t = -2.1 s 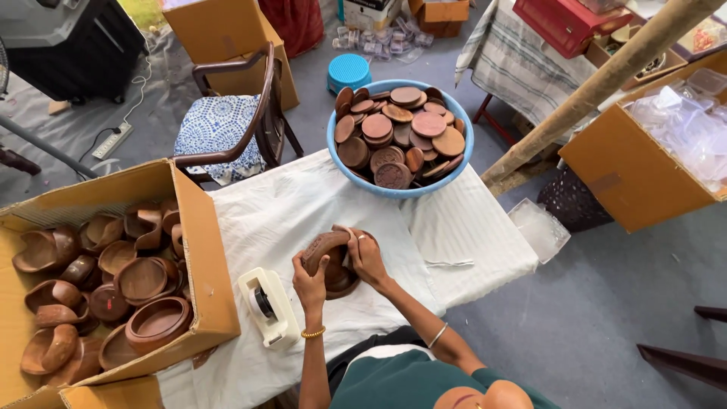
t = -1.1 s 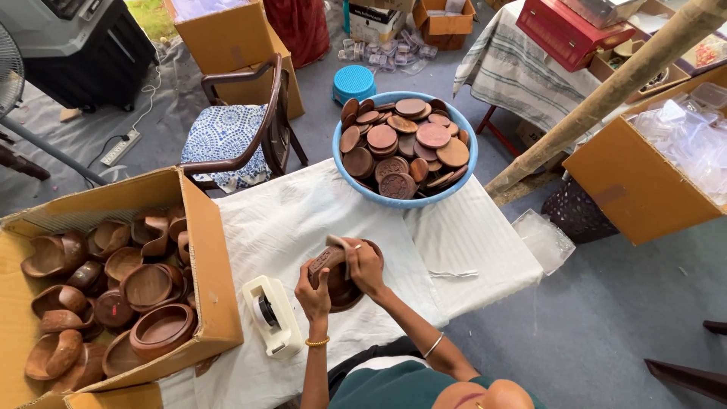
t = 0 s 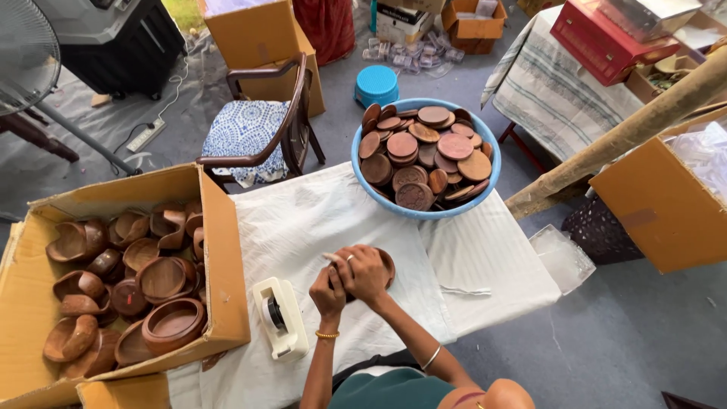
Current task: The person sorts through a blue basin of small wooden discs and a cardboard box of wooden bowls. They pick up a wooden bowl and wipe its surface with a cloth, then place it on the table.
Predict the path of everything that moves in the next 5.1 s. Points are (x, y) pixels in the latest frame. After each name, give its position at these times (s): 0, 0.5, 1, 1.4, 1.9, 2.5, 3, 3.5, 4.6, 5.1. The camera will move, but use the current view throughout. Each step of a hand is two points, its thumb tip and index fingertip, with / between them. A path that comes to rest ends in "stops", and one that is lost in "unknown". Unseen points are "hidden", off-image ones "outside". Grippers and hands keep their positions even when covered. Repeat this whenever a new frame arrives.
carved octagonal wooden bowl: (343, 273) (337, 259) (343, 289) (349, 273) (351, 281) (354, 280) (356, 279) (350, 278) (353, 264) (354, 290)
small beige wiping cloth: (333, 259) (361, 274) (322, 275) (368, 255) (362, 252) (357, 254) (379, 268) (353, 255) (385, 246) (360, 282)
left hand: (332, 267)/(337, 267) (295, 271)/(307, 256) (361, 295)/(344, 291) (354, 283)/(334, 264) (358, 289)/(336, 264) (365, 297)/(343, 275) (359, 288)/(339, 271) (364, 290)/(344, 277) (355, 283)/(354, 279) (368, 296)/(360, 280)
right hand: (340, 260)/(336, 252) (376, 243)/(362, 240) (336, 263)/(327, 265) (375, 244)/(356, 250) (373, 245)/(362, 249) (369, 248)/(357, 253) (383, 248)/(367, 250) (364, 250)/(354, 253) (383, 249)/(371, 249) (368, 288)/(355, 272)

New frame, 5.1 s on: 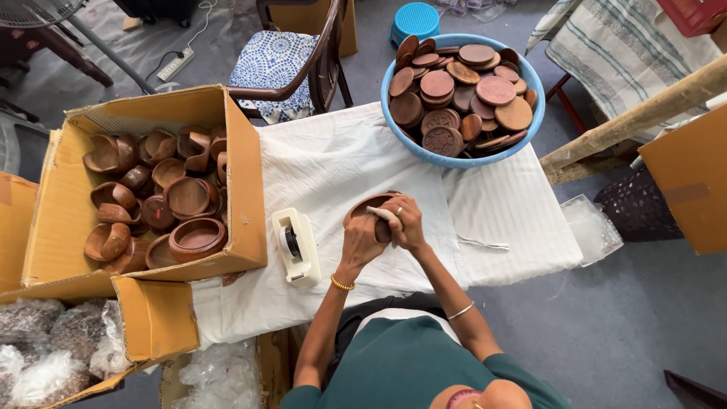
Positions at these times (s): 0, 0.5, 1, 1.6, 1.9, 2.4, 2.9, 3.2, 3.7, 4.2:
carved octagonal wooden bowl: (375, 222) (385, 217) (368, 229) (376, 234) (373, 228) (366, 221) (379, 216) (374, 218) (383, 213) (381, 205)
small beige wiping cloth: (382, 214) (418, 222) (357, 226) (390, 223) (393, 214) (404, 213) (411, 203) (366, 208) (391, 189) (417, 211)
left hand: (388, 230)/(381, 214) (384, 236)/(370, 218) (383, 234)/(374, 230) (389, 246)/(375, 227) (382, 241)/(370, 225) (357, 233)/(348, 221) (373, 226)/(368, 208) (385, 228)/(374, 214) (387, 232)/(376, 212) (378, 218)/(366, 201)
right hand: (389, 219)/(378, 205) (428, 193)/(398, 189) (373, 229)/(359, 215) (393, 209)/(380, 216) (399, 197)/(380, 208) (400, 198)/(383, 192) (413, 190)/(399, 186) (367, 209)/(370, 197) (407, 182)/(385, 188) (415, 193)/(399, 191)

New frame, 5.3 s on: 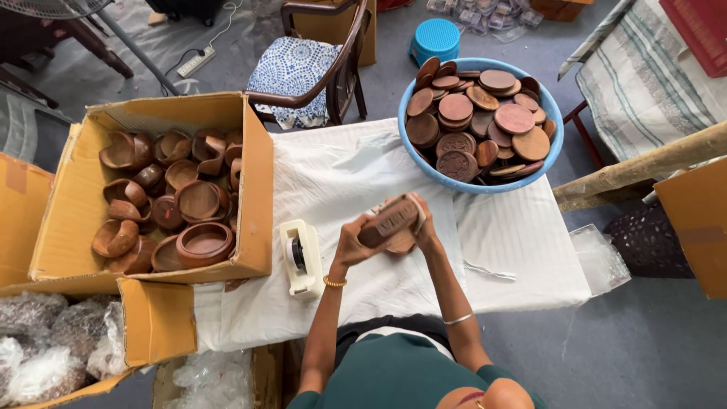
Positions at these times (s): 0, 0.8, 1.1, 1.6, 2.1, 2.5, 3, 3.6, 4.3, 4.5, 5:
carved octagonal wooden bowl: (389, 223) (369, 220) (374, 226) (368, 215) (373, 232) (368, 217) (370, 217) (373, 217) (365, 229) (350, 223) (354, 229)
small beige wiping cloth: (413, 210) (374, 193) (382, 189) (366, 212) (376, 195) (392, 228) (359, 184) (358, 197) (380, 245) (359, 227) (364, 213)
left hand: (389, 243)/(379, 222) (360, 217)/(368, 218) (360, 225)/(367, 226) (351, 220)/(360, 221) (365, 229)/(367, 230) (325, 222)/(344, 207) (338, 219)/(352, 207) (341, 216)/(354, 206) (335, 230)/(350, 222) (333, 225)/(343, 220) (354, 224)/(354, 226)
right hand: (416, 193)/(393, 196) (374, 211)/(374, 189) (395, 198)/(384, 183) (357, 244)/(355, 216) (395, 203)/(375, 193) (406, 212)/(397, 195) (353, 214)/(355, 187) (354, 227)/(350, 199) (386, 235)/(396, 218) (358, 248)/(367, 222) (372, 211)/(363, 199)

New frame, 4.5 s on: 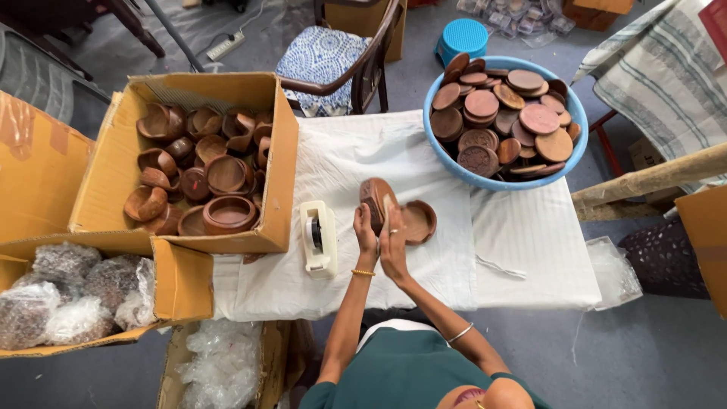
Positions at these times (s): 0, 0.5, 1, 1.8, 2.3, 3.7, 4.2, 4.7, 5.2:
carved octagonal wooden bowl: (378, 206) (382, 211) (389, 199) (383, 219) (378, 199) (399, 208) (392, 228) (397, 217) (391, 215)
small beige wiping cloth: (389, 208) (393, 196) (400, 225) (393, 197) (396, 209) (408, 191) (408, 218) (417, 216) (382, 196)
left hand: (362, 206)/(371, 202) (383, 206)/(382, 208) (366, 191)/(381, 189) (377, 205)/(387, 210) (356, 196)/(367, 189) (392, 205)/(398, 208) (390, 219)/(395, 225) (380, 219)/(383, 207) (409, 237)/(389, 213)
right hand: (386, 228)/(397, 205) (402, 195)/(393, 184) (408, 213)/(413, 204) (408, 187)/(396, 192) (395, 215)/(400, 199) (399, 208)/(407, 188) (417, 198)/(400, 203) (426, 199)/(410, 198) (388, 218)/(378, 211)

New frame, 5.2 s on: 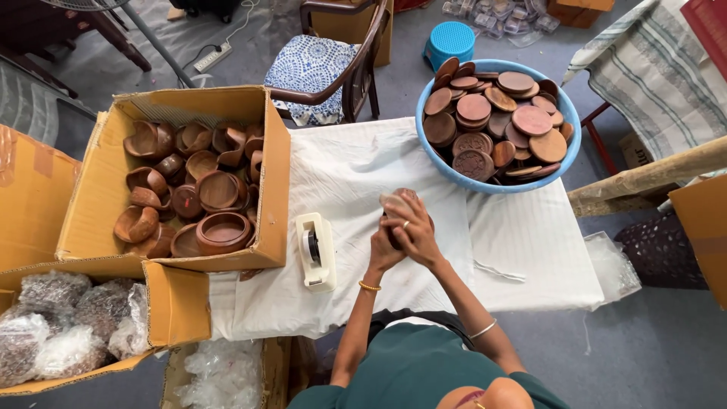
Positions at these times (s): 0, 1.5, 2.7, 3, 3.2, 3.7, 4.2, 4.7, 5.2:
carved octagonal wooden bowl: (399, 220) (408, 230) (420, 233) (408, 232) (408, 234) (417, 224) (419, 206) (425, 189) (426, 200)
small beige wiping cloth: (390, 202) (402, 210) (449, 234) (449, 229) (449, 226) (448, 216) (450, 204) (440, 219) (422, 225)
left hand: (417, 241)/(395, 218) (421, 245)/(407, 223) (420, 248)/(410, 222) (419, 246)/(405, 227) (415, 245)/(403, 233) (418, 236)/(409, 217) (405, 207)/(403, 198) (402, 195)/(407, 189) (397, 203)/(422, 200)
right hand: (397, 224)/(386, 217) (410, 216)/(404, 211) (454, 205)/(435, 206) (407, 219)/(405, 216) (397, 226)/(396, 220) (448, 189)/(430, 202) (458, 179)/(440, 180) (462, 204)/(445, 191) (431, 206)/(430, 208)

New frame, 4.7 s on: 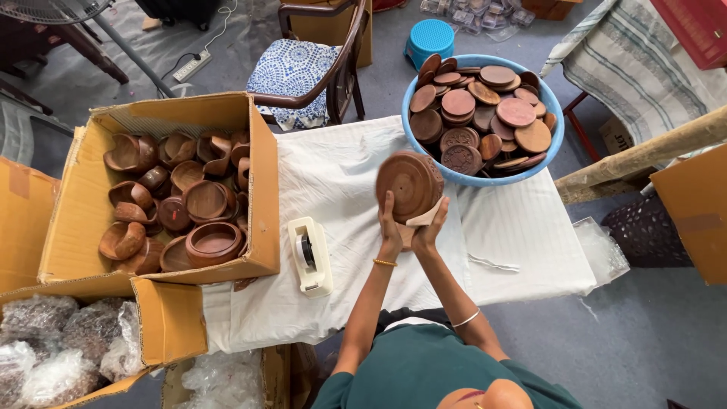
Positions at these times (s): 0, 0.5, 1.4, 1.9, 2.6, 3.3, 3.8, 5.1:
carved octagonal wooden bowl: (409, 186) (411, 197) (405, 199) (398, 192) (399, 194) (398, 195) (402, 200) (408, 199)
small beige wiping cloth: (426, 215) (408, 222) (427, 179) (414, 219) (383, 204) (409, 188) hidden (420, 195)
left hand: (387, 194)/(391, 187) (382, 202)/(407, 197) (382, 211)/(402, 187) (395, 213)/(401, 199) (365, 208)/(391, 196) (368, 203)/(388, 187) (376, 207)/(396, 194) (395, 209)/(405, 198)
right hand: (446, 199)/(429, 187) (415, 203)/(415, 205) (427, 185)/(431, 165) (420, 217)/(423, 221) (390, 225)/(381, 210) (424, 203)/(414, 194) (415, 197)/(410, 183) (433, 183)/(412, 193)

